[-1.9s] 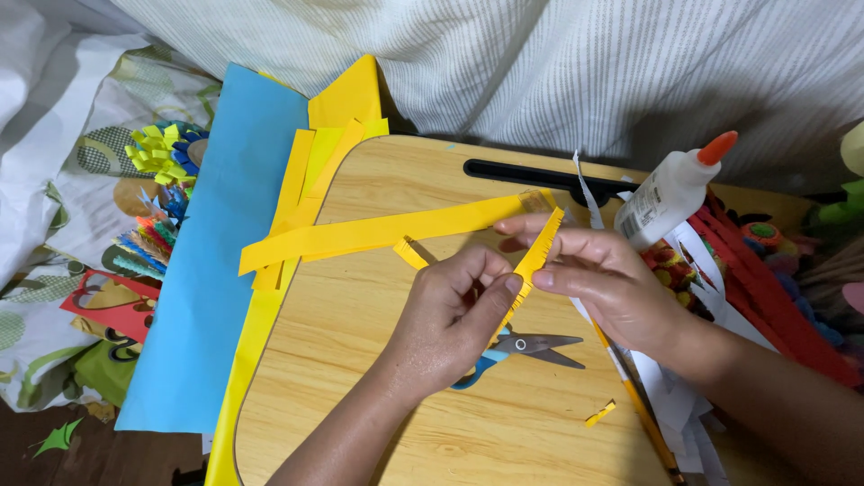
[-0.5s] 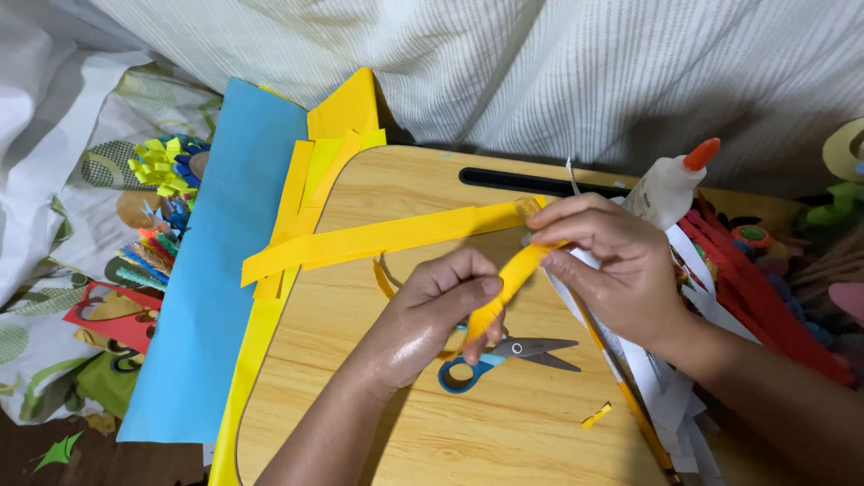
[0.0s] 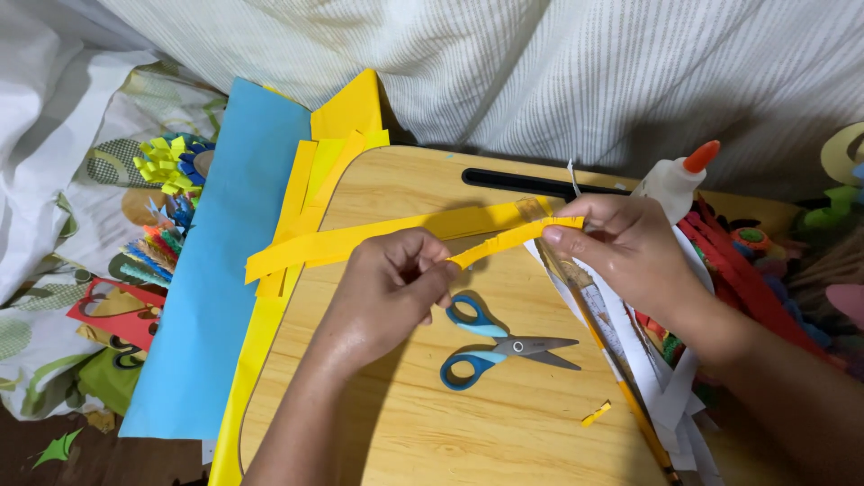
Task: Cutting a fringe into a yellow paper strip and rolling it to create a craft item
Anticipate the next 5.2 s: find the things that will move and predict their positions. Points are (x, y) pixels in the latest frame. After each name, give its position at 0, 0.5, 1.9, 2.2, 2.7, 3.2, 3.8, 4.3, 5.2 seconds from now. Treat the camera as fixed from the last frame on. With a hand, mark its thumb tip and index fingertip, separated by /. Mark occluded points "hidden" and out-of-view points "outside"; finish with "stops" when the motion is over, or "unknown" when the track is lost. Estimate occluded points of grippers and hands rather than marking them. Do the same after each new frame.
fringed yellow paper strip: (475, 252) (495, 272) (414, 283) (412, 285) (411, 287) (412, 291) (416, 294) stops
left hand: (451, 276)/(453, 278) (487, 292)/(491, 283) (503, 261)/(495, 255) (507, 263)/(500, 255) (513, 268)/(501, 258) (516, 271)/(506, 265) (514, 275)/(506, 269) (514, 275)/(508, 269) (509, 278)/(507, 276)
right hand: (551, 234)/(547, 231) (521, 271)/(513, 266) (529, 271)/(521, 263) (523, 277)/(517, 264) (527, 278)/(517, 267) (528, 279)/(521, 269) (527, 283)/(520, 272) (528, 276)/(519, 268) (525, 272)/(517, 271)

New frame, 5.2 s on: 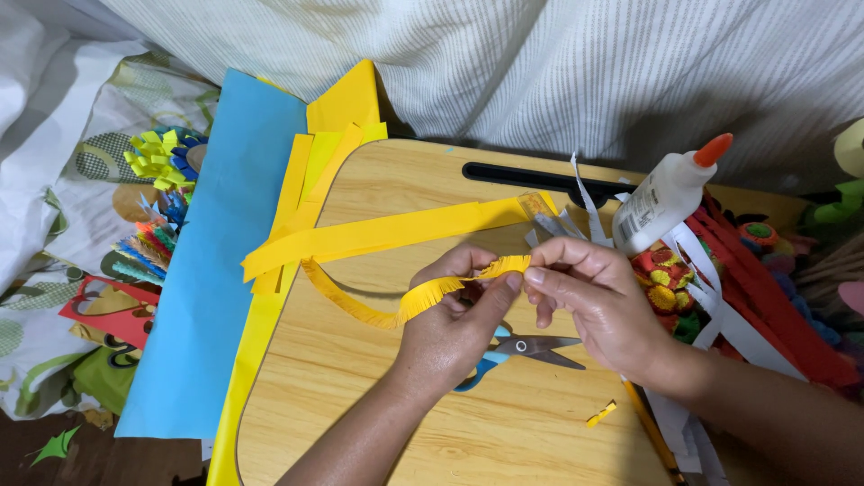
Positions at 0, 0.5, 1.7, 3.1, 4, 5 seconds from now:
fringed yellow paper strip: (417, 298) (412, 297) (417, 301) (413, 298) (409, 282) (416, 295)
right hand: (528, 272)/(520, 271) (529, 280)/(521, 270) (529, 280)/(523, 273) (529, 279)/(522, 274) (528, 290)/(519, 284) (523, 283)/(518, 286)

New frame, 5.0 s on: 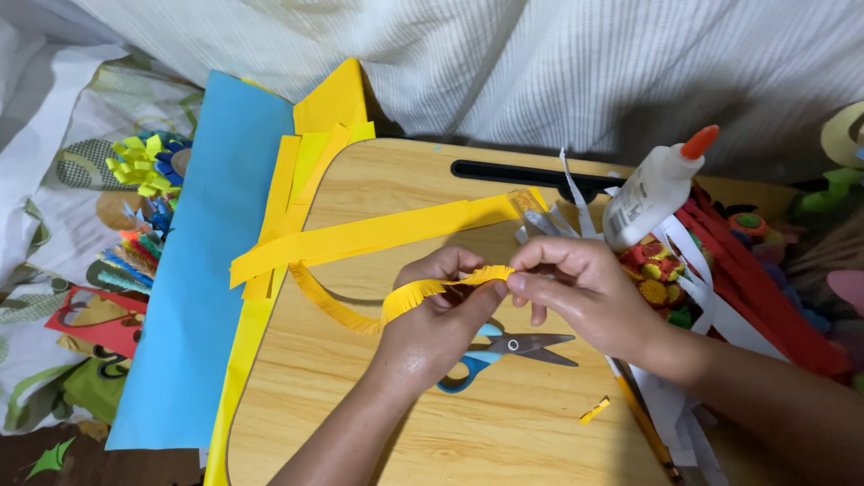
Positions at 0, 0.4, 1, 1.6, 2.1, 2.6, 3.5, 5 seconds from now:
fringed yellow paper strip: (404, 297) (407, 289) (467, 229) (557, 323) (558, 369) (543, 354) (569, 335) (580, 339)
left hand: (498, 287)/(497, 278) (503, 285)/(501, 288) (419, 284)/(435, 219) (510, 482)/(555, 383) (522, 256)/(526, 250) (501, 251)/(504, 247) (498, 276)/(504, 272) (497, 270)/(495, 278)
right hand: (511, 281)/(507, 285) (516, 264)/(508, 263) (575, 198)/(578, 209) (611, 159)/(611, 154) (531, 253)/(525, 218) (521, 251)/(513, 243) (524, 271)/(519, 274) (524, 273)/(517, 281)

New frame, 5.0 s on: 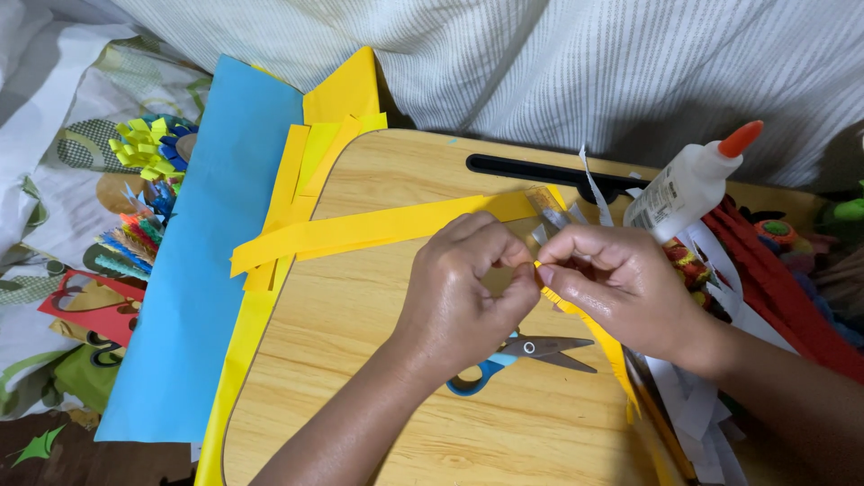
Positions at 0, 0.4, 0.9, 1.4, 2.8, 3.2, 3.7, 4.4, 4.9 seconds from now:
fringed yellow paper strip: (609, 346) (591, 350) (622, 368) (635, 402) (633, 393) (625, 400) (623, 398) (619, 392) (618, 393)
left hand: (521, 267)/(520, 276) (525, 261)/(516, 281) (545, 263)/(532, 287) (527, 271)/(533, 267) (522, 267)/(517, 272) (530, 260)/(515, 280) (547, 267)/(538, 273) (541, 272)/(546, 272) (539, 270)/(541, 274)
right hand: (546, 273)/(539, 281) (548, 273)/(534, 281) (550, 263)/(541, 276) (545, 268)/(536, 274) (546, 264)/(551, 271) (551, 267)/(557, 283) (559, 265)/(565, 277) (562, 262)/(569, 273) (556, 265)/(561, 272)

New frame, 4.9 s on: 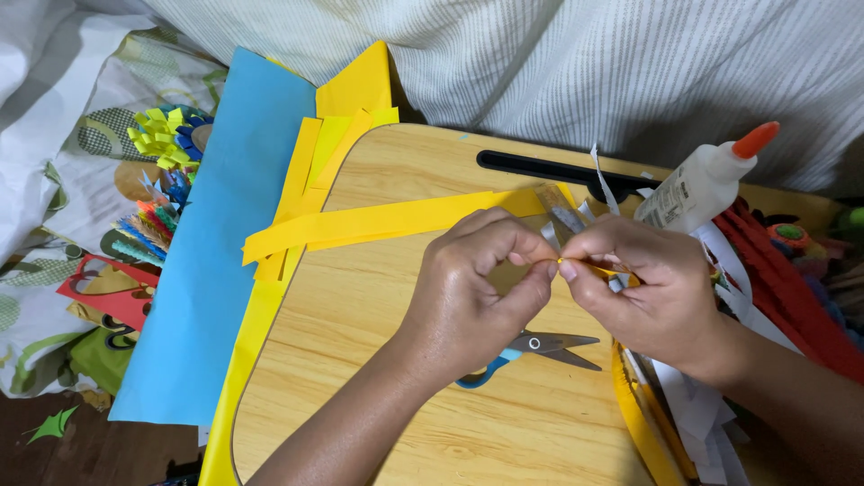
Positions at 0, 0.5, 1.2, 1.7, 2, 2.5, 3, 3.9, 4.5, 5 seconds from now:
fringed yellow paper strip: (624, 389) (628, 392) (625, 391) (624, 391) (623, 391) (622, 392) (619, 395) (635, 401) (584, 366) (585, 369)
left hand: (548, 266)/(550, 269) (537, 262)/(530, 270) (551, 278)/(552, 281) (543, 277)/(549, 274) (550, 272)/(548, 274) (543, 273)/(538, 279) (542, 273)/(533, 276) (564, 271)/(561, 260) (571, 270)/(575, 231) (563, 256)/(544, 268)
right hand: (565, 261)/(570, 268) (557, 268)/(560, 265) (569, 266)/(575, 272) (572, 268)/(575, 276) (569, 268)/(573, 275) (563, 269)/(568, 276) (560, 272)/(566, 280) (574, 258)/(578, 274) (587, 227)/(584, 243) (566, 260)/(565, 260)

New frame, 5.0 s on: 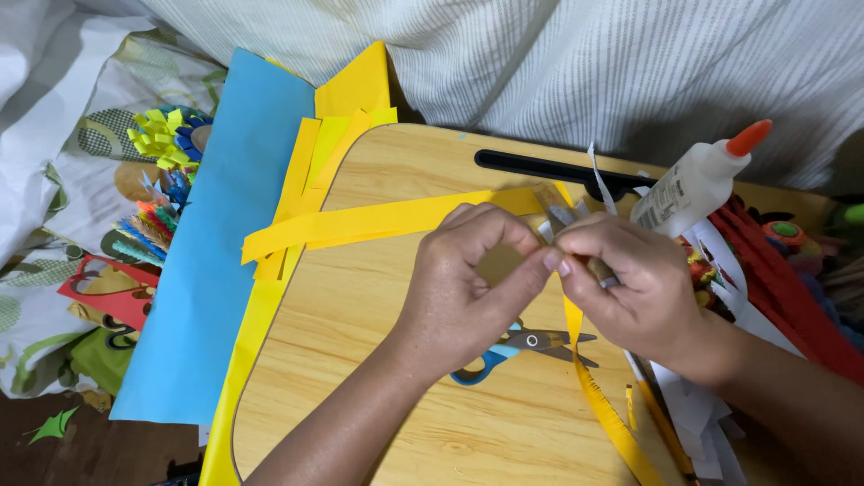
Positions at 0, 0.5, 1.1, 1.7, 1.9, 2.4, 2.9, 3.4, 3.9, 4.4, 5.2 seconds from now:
fringed yellow paper strip: (579, 364) (580, 365) (576, 366) (591, 363) (606, 361) (605, 377) (606, 376) (606, 366) (590, 365) (599, 372) (642, 398)
left hand: (557, 254)/(539, 266) (541, 261)/(537, 258) (539, 270)/(535, 264) (546, 266)/(532, 270) (549, 270)/(535, 273) (541, 279)/(533, 279) (551, 264)/(538, 267) (556, 266)/(566, 249) (540, 266)/(544, 249) (542, 257)/(537, 258) (541, 267)/(539, 268)
right hand: (560, 258)/(560, 258) (561, 254)/(559, 260) (558, 261)/(558, 265) (554, 264)/(553, 269) (556, 264)/(559, 273) (555, 274)/(555, 279) (554, 270)/(555, 278) (571, 242)/(567, 251) (563, 248)/(560, 250) (557, 256)/(558, 263) (549, 268)/(553, 266)

